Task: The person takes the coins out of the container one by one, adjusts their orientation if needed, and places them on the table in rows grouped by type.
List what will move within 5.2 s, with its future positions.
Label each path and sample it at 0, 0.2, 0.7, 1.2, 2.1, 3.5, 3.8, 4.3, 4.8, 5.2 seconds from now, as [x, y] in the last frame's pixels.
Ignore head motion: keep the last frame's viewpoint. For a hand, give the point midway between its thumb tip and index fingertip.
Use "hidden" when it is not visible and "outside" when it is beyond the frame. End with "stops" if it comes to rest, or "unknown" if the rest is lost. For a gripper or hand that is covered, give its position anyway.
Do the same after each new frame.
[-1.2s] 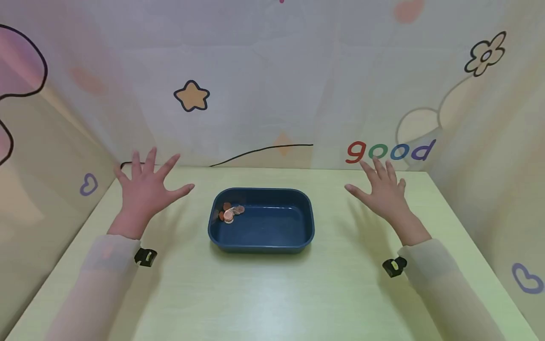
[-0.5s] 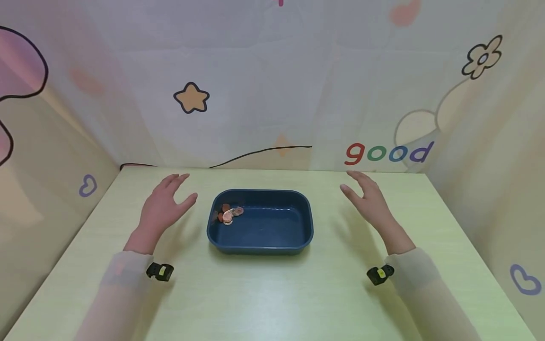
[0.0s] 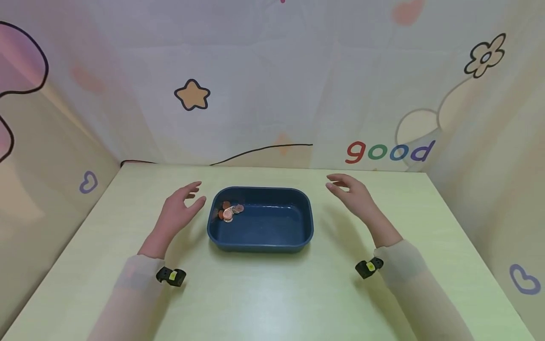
left hand: [210, 189] [212, 191] [214, 196] [217, 197] [221, 200] stops
right hand: [327, 180] [318, 183] [298, 186] [277, 188] [254, 201] [245, 208] stops

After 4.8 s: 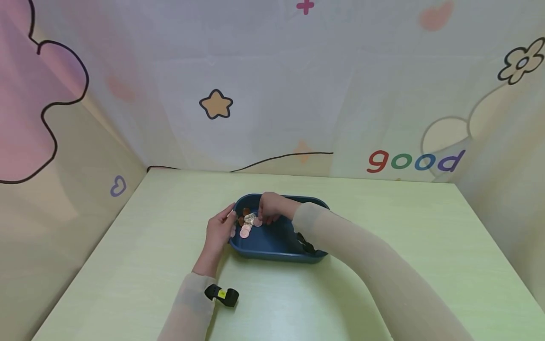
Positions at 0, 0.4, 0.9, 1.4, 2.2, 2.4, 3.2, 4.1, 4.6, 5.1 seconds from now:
copper coin: [258, 222] [258, 223] [256, 220] [257, 213] [284, 207] [292, 206] [320, 207] [340, 213] [342, 218] [339, 226]
right hand: [265, 217] [265, 217] [263, 213] [262, 208] [289, 202] [295, 200] [322, 203] [339, 208] [341, 214] [339, 221]

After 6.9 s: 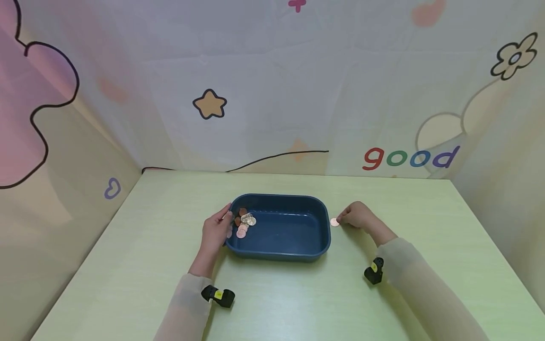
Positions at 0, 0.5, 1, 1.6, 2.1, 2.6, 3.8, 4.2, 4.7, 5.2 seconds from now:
right hand: [337, 219] [337, 219] [336, 209] [324, 189] [303, 187] [280, 197] [256, 215] stops

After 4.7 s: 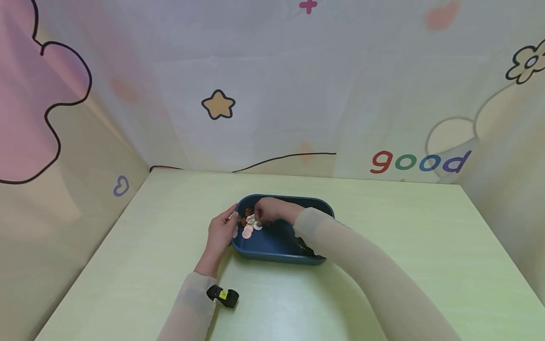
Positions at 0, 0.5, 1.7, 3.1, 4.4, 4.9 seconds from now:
gold coin: [258, 225] [258, 223] [289, 205] [344, 233] [343, 252] [342, 252]
right hand: [262, 220] [263, 217] [293, 202] [344, 230] [343, 245] [343, 246]

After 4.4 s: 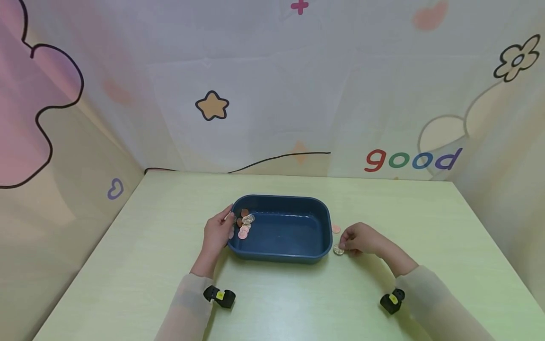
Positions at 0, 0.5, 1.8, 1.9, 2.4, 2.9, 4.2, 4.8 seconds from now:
right hand: [339, 244] [338, 245] [340, 242] [340, 239] [338, 220] [328, 207] [270, 201] [257, 209]

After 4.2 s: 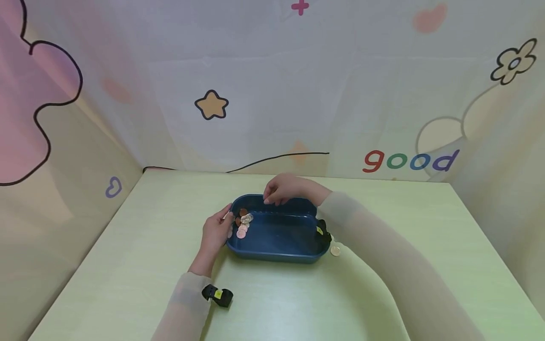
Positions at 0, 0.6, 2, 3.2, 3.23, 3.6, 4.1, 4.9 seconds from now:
gold coin: [244, 220] [244, 220] [246, 223] [263, 209] [265, 209] [283, 214] [306, 222] [331, 233]
right hand: [269, 200] [256, 209] [251, 219] [269, 204] [271, 204] [289, 209] [309, 216] [331, 228]

